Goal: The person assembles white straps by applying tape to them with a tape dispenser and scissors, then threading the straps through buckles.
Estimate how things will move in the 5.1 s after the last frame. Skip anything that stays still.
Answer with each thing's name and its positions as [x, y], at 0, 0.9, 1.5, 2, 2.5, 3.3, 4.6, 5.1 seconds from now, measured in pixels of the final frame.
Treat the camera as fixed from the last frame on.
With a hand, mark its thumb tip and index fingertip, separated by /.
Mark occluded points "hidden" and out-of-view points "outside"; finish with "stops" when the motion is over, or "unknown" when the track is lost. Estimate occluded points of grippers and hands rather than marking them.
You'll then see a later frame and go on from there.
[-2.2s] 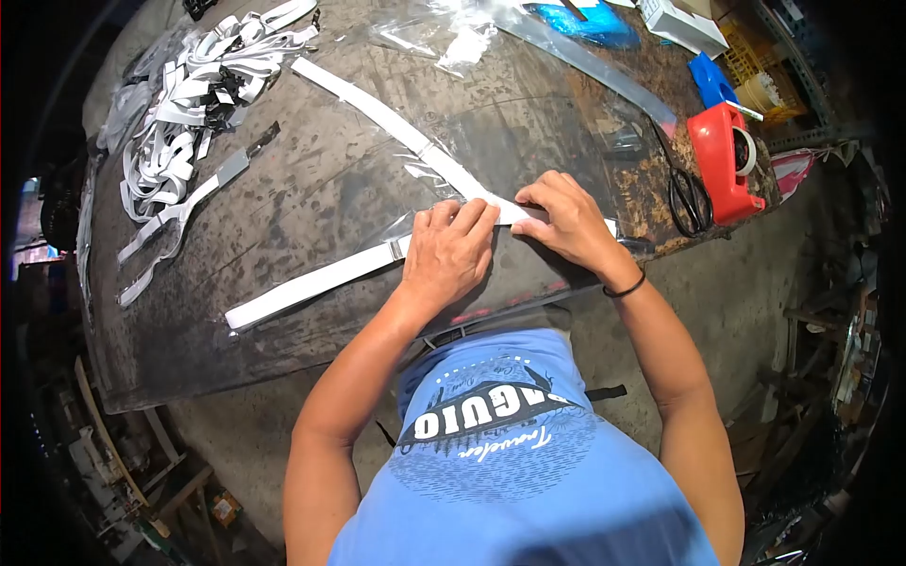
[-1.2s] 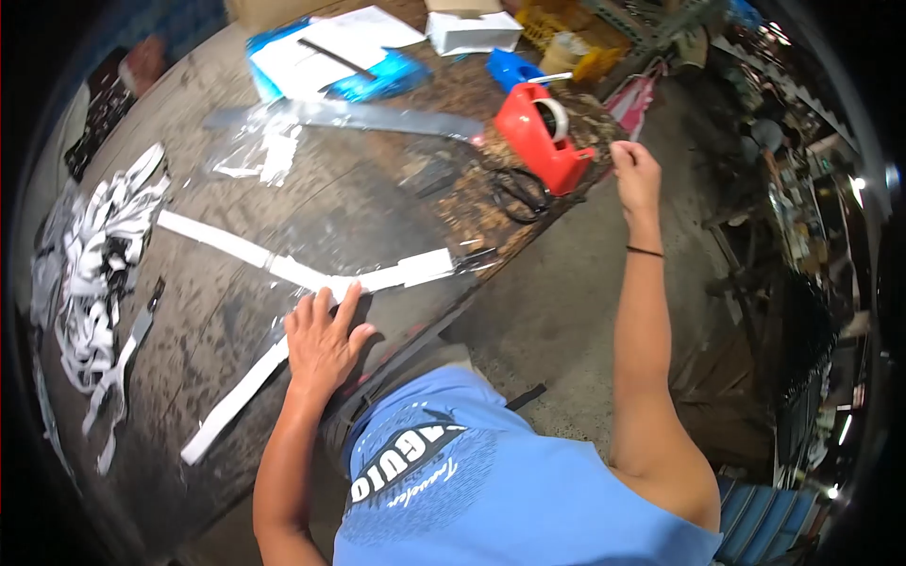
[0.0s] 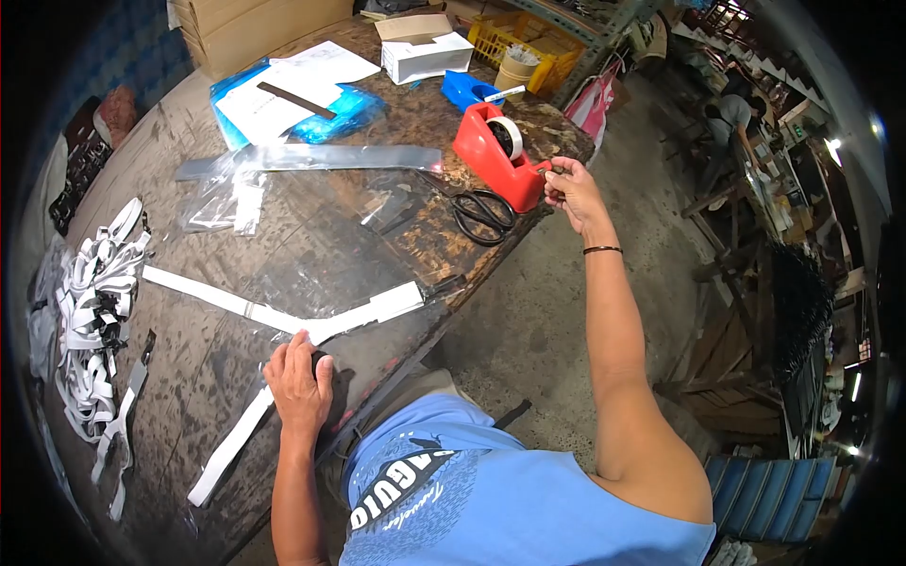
white Y-shaped strap in clear plastic sleeve: [311, 330] [290, 347] [294, 346] [293, 345] [287, 347] [287, 347] [295, 334] [301, 339]
piece of clear tape: [545, 170] [306, 330] [306, 308] [308, 299] [301, 329] [302, 333] hidden hidden
left hand: [326, 359]/[312, 350] [309, 348]/[295, 328] [302, 348]/[300, 339] [299, 347]/[294, 340] [288, 348]/[284, 337] [288, 348]/[285, 336] [286, 233]/[250, 199] [294, 286]/[259, 256]
right hand: [545, 174]/[552, 162] [309, 327]/[287, 296] [310, 312]/[303, 285] [310, 303]/[312, 298] [304, 326]/[308, 319] [306, 331]/[307, 318] [452, 233]/[454, 218] [399, 304]/[395, 288]

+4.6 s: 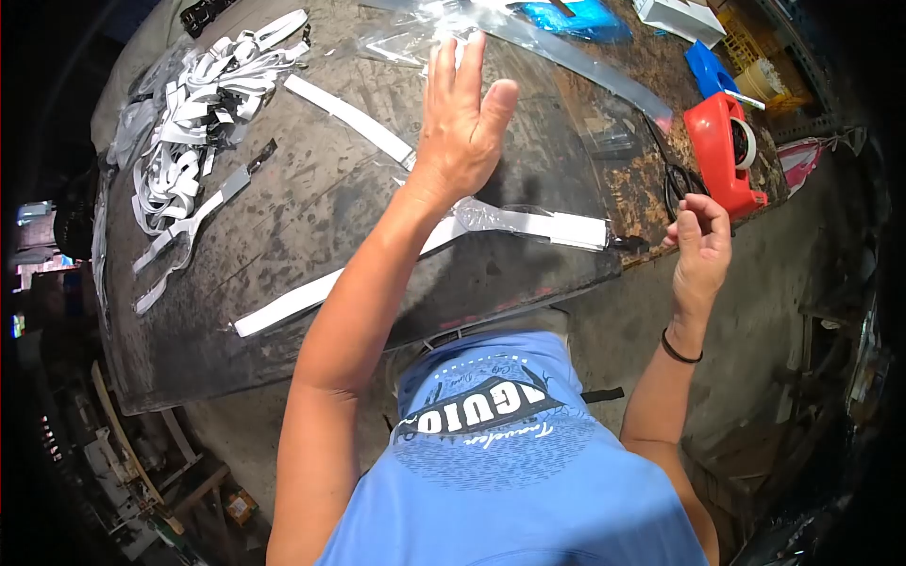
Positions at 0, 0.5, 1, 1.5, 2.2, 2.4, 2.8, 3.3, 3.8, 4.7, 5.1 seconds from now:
white Y-shaped strap in clear plastic sleeve: [474, 216] [476, 225] [474, 210] [479, 199] [474, 198] [475, 198] [476, 200] [480, 199] [466, 220] [400, 264] [443, 234]
piece of clear tape: hidden hidden hidden hidden hidden [761, 198] [762, 201] [760, 202] [567, 253] [333, 285] [321, 283]
left hand: [527, 105]/[484, 47] [494, 163]/[462, 111] [355, 302]/[324, 263] [323, 308]/[283, 274] [314, 305]/[277, 276] [314, 305]/[276, 277] [312, 308]/[272, 278] [311, 307]/[269, 281] [430, 292]/[435, 270] [313, 327]/[299, 311] [258, 346]/[231, 329]
right hand: [681, 211]/[687, 196] [586, 241]/[594, 224] [594, 214]/[596, 205] [792, 208]/[788, 208] [761, 189]/[771, 181] [761, 202]/[767, 195] [762, 205]/[768, 198] [752, 208]/[769, 198] [586, 247]/[582, 173] [334, 282]/[338, 277] [317, 280]/[322, 275]

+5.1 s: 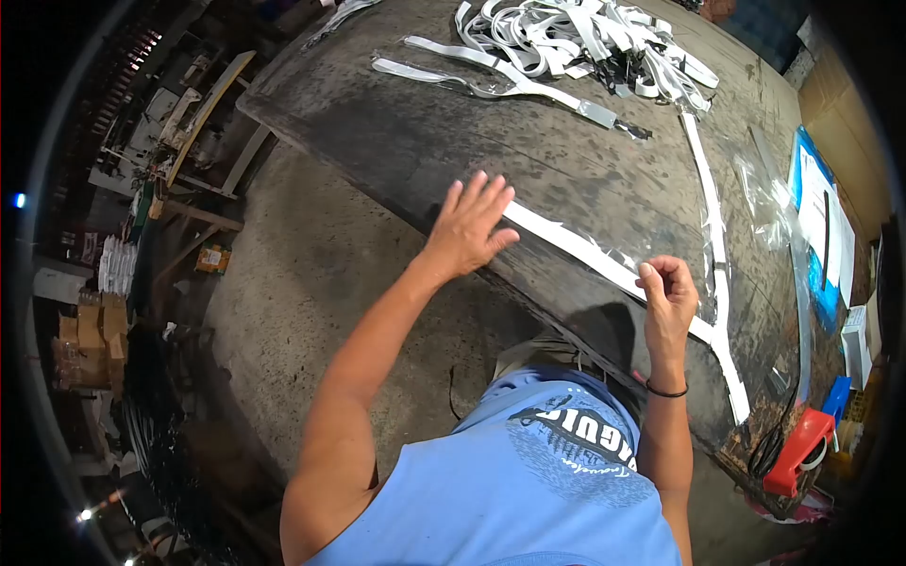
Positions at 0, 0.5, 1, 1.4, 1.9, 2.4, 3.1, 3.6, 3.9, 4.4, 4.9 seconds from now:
piece of clear tape: [640, 269] hidden hidden hidden hidden hidden hidden [610, 198] [582, 202] [546, 214] [539, 220]
left hand: [508, 225]/[497, 185] [510, 243]/[508, 201] [439, 171]/[426, 150] [430, 179]/[424, 161] [418, 156]/[419, 159] [451, 169]/[459, 166] [499, 201]/[498, 178] [539, 268]/[525, 203] [542, 273]/[529, 205] [543, 278]/[534, 209] [543, 277]/[534, 215]
right hand: [643, 265]/[645, 266] [529, 221]/[528, 201] [532, 230]/[543, 182] [534, 231]/[544, 181] [536, 234]/[542, 180] [532, 235]/[541, 178] [545, 217]/[567, 162] [612, 200]/[610, 180] [588, 203]/[589, 200] [558, 220]/[559, 216] [548, 228]/[552, 220]

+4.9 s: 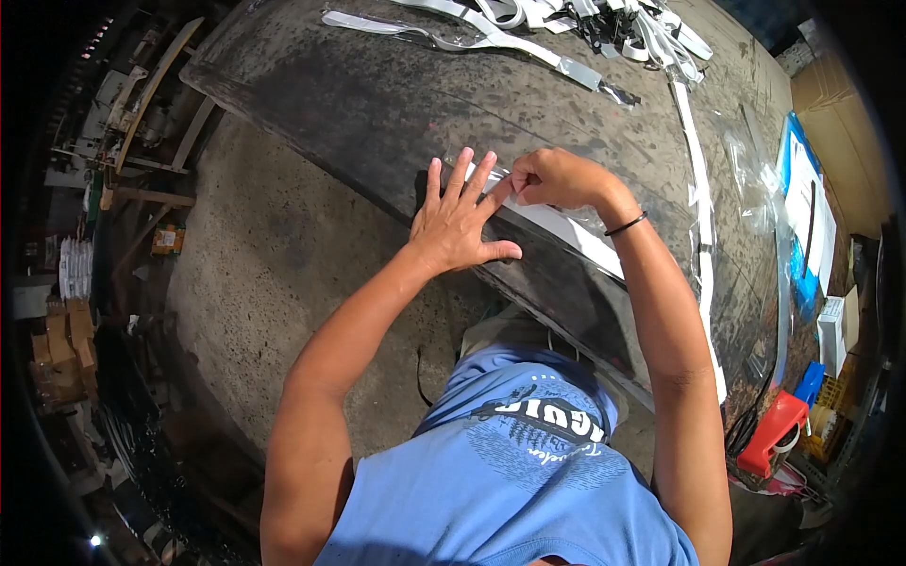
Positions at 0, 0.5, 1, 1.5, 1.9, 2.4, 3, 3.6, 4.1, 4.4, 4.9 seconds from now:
white Y-shaped strap in clear plastic sleeve: [705, 323] [702, 321] [700, 323] [700, 322] [692, 319] [680, 305] [682, 304] [683, 303] [705, 325] stops
piece of clear tape: hidden hidden hidden hidden hidden hidden [765, 475] [755, 478] [745, 411] [743, 365] [740, 322]
left hand: [517, 256]/[505, 185] [516, 256]/[508, 182] [514, 250]/[509, 177] [509, 240]/[508, 177] [560, 247]/[564, 171] [566, 276]/[566, 190] unknown
right hand: [522, 201]/[528, 191] [520, 201]/[524, 190] [508, 242]/[523, 174] [539, 246]/[561, 185] [784, 428]/[781, 427] [775, 458]/[767, 462] [764, 476]/[767, 477] [752, 480]/[774, 482] [755, 420]/[783, 384] [749, 372]/[765, 342] [742, 328]/[743, 327]

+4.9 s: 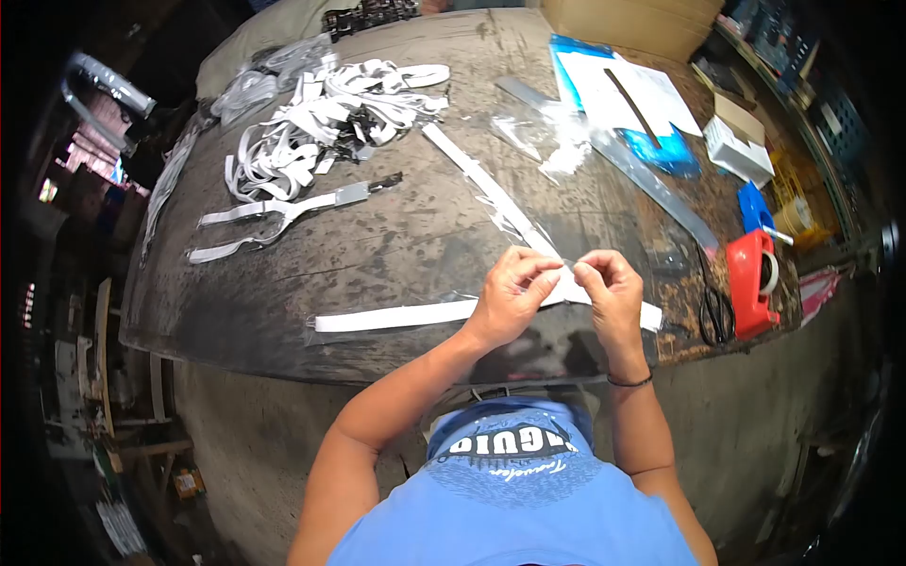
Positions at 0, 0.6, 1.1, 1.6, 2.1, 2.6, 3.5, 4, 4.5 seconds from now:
white Y-shaped strap in clear plastic sleeve: [566, 286] [573, 309] [572, 319] [572, 321] [572, 316] [572, 306] [573, 305] [572, 290] [568, 283]
piece of clear tape: [569, 265] [604, 261] [610, 252] [618, 254] [600, 254] [599, 257] hidden hidden hidden
left hand: [552, 274]/[551, 257] [419, 121]/[418, 129] [430, 121]/[423, 129] [413, 110]/[393, 120] [417, 121]/[413, 123] [402, 100]/[401, 99] [386, 96]/[385, 99] [382, 99]/[382, 100] [394, 106]/[395, 105]
right hand: [577, 266]/[580, 263] [610, 248]/[614, 249] [619, 243]/[624, 244] [627, 245]/[632, 247] [607, 250]/[612, 246] [608, 251]/[613, 248] [555, 178]/[557, 181] [414, 105]/[415, 106] [456, 80]/[456, 84]

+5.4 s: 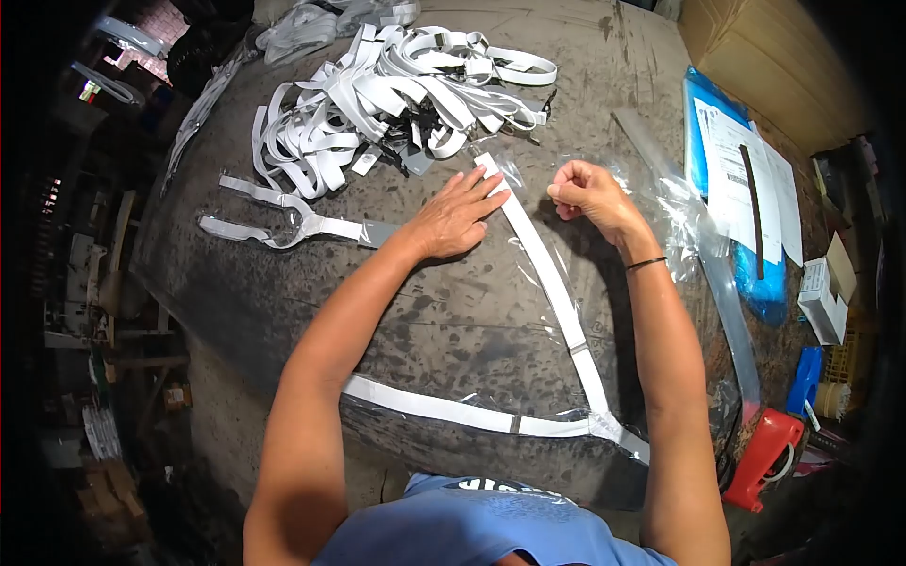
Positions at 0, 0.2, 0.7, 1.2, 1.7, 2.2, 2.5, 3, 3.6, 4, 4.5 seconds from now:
white Y-shaped strap in clear plastic sleeve: [602, 423] [601, 425] [602, 425] [603, 426] [600, 426] [600, 419] [607, 428] [604, 422] outside hidden hidden
piece of clear tape: [548, 190] [521, 200] [512, 205] [512, 206] hidden hidden hidden hidden hidden hidden hidden
right hand: [549, 190]/[559, 190] [526, 198]/[534, 198] [515, 203]/[525, 204] [515, 205]/[525, 204] [527, 195]/[549, 189] [707, 434]/[722, 410] [719, 463]/[724, 453] [649, 459]/[670, 445] unknown

